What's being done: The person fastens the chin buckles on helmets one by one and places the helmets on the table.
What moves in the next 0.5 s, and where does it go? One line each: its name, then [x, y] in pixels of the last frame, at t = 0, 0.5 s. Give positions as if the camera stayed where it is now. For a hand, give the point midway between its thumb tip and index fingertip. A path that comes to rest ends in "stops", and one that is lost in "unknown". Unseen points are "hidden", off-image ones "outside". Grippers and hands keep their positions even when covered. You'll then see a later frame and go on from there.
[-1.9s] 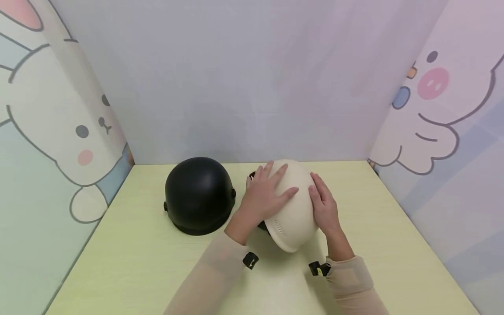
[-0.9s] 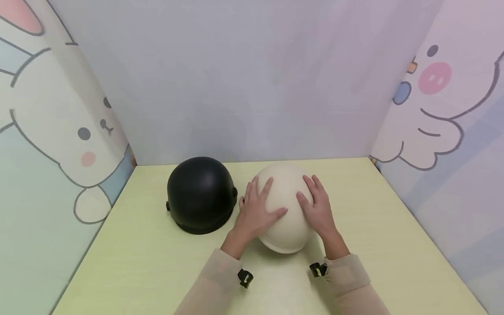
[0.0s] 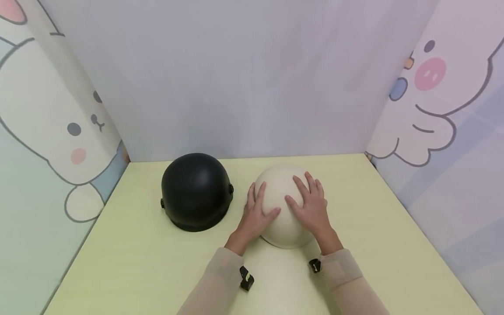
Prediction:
cream white helmet: [285, 205] [296, 199]
right hand: [292, 189] [305, 183]

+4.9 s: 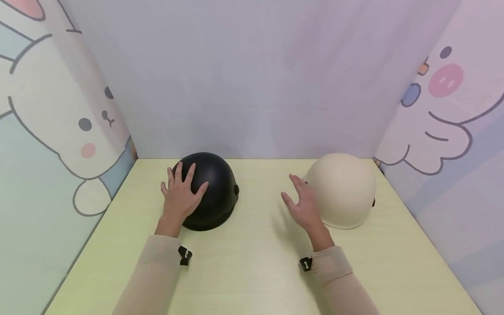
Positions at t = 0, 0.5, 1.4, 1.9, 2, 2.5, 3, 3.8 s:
black helmet: [203, 191] [203, 191] [203, 191] [202, 191] [202, 191] [204, 190] [212, 186] [224, 183]
right hand: [287, 185] [261, 187] [234, 191] [228, 193] [228, 193] [229, 190] [234, 179] [240, 169]

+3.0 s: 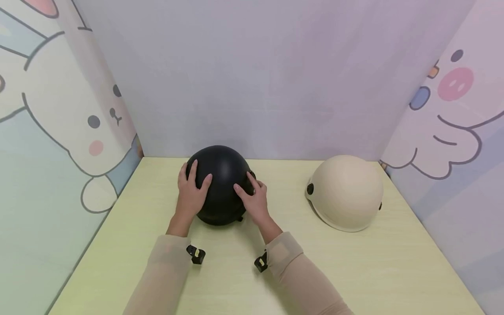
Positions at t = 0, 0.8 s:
black helmet: [219, 186] [231, 183]
right hand: [240, 179] [247, 170]

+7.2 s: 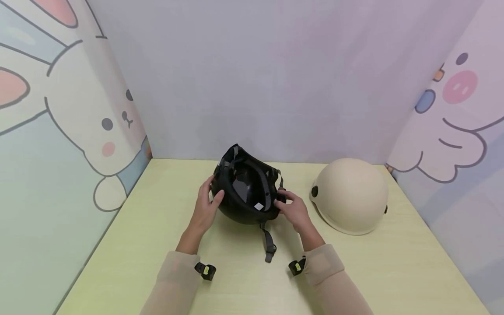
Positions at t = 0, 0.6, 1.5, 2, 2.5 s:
left hand: [217, 183] [216, 193] [212, 196] [212, 190] [217, 190]
right hand: [277, 198] [284, 195] [283, 197] [285, 199] [294, 211]

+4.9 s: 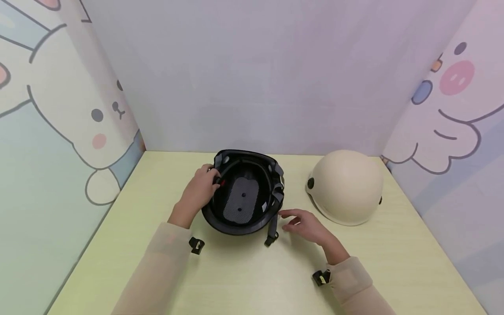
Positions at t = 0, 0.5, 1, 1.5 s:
left hand: [217, 183] [220, 174] [219, 169] [223, 169]

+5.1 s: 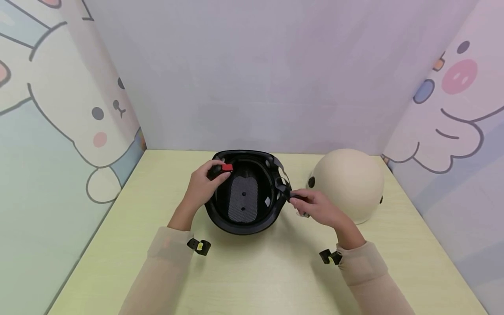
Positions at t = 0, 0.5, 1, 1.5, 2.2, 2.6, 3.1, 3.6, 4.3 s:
right hand: [293, 206] [295, 200] [301, 195] [299, 192] [301, 187] [302, 183] [292, 176] [284, 176] [274, 183]

